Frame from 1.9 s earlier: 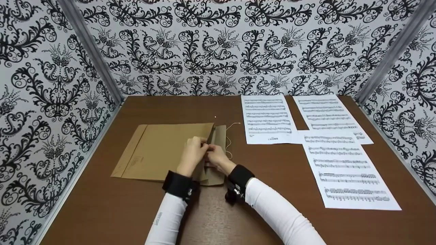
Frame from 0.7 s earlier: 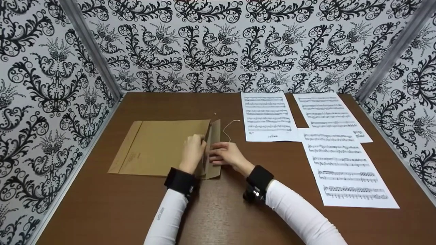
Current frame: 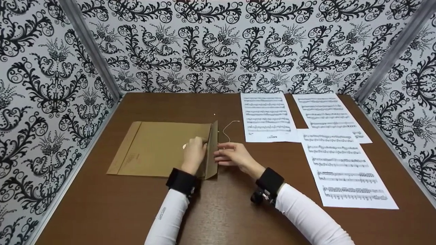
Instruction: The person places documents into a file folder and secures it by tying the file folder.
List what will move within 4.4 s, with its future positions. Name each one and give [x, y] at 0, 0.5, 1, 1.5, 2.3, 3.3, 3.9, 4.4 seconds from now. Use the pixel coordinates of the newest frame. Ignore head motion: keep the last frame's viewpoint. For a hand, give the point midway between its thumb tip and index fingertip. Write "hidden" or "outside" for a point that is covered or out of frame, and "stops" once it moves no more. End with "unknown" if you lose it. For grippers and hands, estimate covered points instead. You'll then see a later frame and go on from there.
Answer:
left hand: [207, 145] [208, 148] [221, 146] [240, 163] [256, 182] [257, 191] unknown
right hand: [219, 151] [225, 149] [243, 149] [275, 153] [332, 159] [347, 171] [348, 175] [346, 180]

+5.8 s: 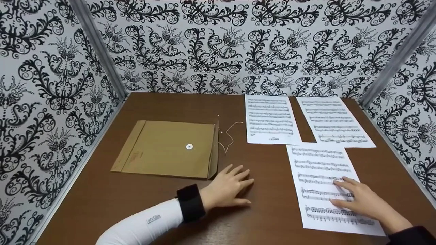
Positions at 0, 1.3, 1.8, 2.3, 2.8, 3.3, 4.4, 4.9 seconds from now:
white sheet of music: [329, 186] [295, 180] [282, 179] [276, 178] [275, 179] stops
right hand: [335, 195] [298, 193] [287, 192] [280, 192] [279, 191] [288, 180] [302, 168] [303, 168]

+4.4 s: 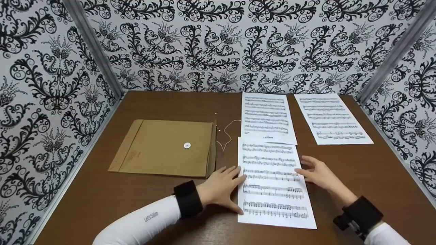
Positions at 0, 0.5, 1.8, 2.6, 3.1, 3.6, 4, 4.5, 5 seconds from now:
right hand: [300, 165] [301, 165] [292, 170] [296, 174] [297, 173] [300, 170] [300, 169] [300, 168] [300, 165]

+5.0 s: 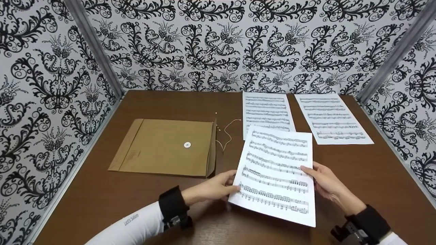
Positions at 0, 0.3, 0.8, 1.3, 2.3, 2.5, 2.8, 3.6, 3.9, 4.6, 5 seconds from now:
white sheet of music: [276, 171] [274, 169] [270, 167] [267, 164] [260, 178] [260, 179] [259, 179] [262, 168] [260, 160] [257, 149] [254, 146]
left hand: [244, 182] [242, 177] [237, 169] [231, 166] [224, 171] [223, 172] [223, 172] [220, 157] [216, 149] [222, 148] [225, 148]
right hand: [300, 165] [297, 164] [295, 164] [299, 161] [305, 161] [303, 164] [302, 164] [306, 159] [306, 155] [303, 151] [300, 150]

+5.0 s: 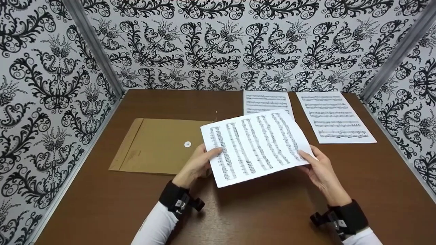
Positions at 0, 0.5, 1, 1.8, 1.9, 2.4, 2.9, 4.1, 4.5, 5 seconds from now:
white sheet of music: [255, 146] [252, 147] [249, 148] [253, 154] [253, 154] [253, 155] [251, 154] [249, 142] [250, 143] [253, 145]
left hand: [225, 148] [221, 146] [217, 145] [220, 150] [220, 150] [221, 151] [219, 149] [203, 140] [207, 143] [210, 145]
right hand: [302, 150] [297, 152] [294, 153] [292, 144] [291, 143] [286, 146] [281, 146] [276, 134] [277, 135] [279, 135]

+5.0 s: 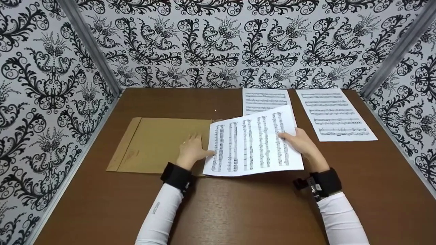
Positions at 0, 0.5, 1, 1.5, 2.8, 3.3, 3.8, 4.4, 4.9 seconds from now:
white sheet of music: [253, 144] [254, 145] [252, 145] [252, 145] [250, 139] [244, 142] [243, 144] [243, 146] [243, 149]
right hand: [279, 134] [279, 135] [277, 135] [277, 138] [278, 135] [270, 138] [268, 139] stops

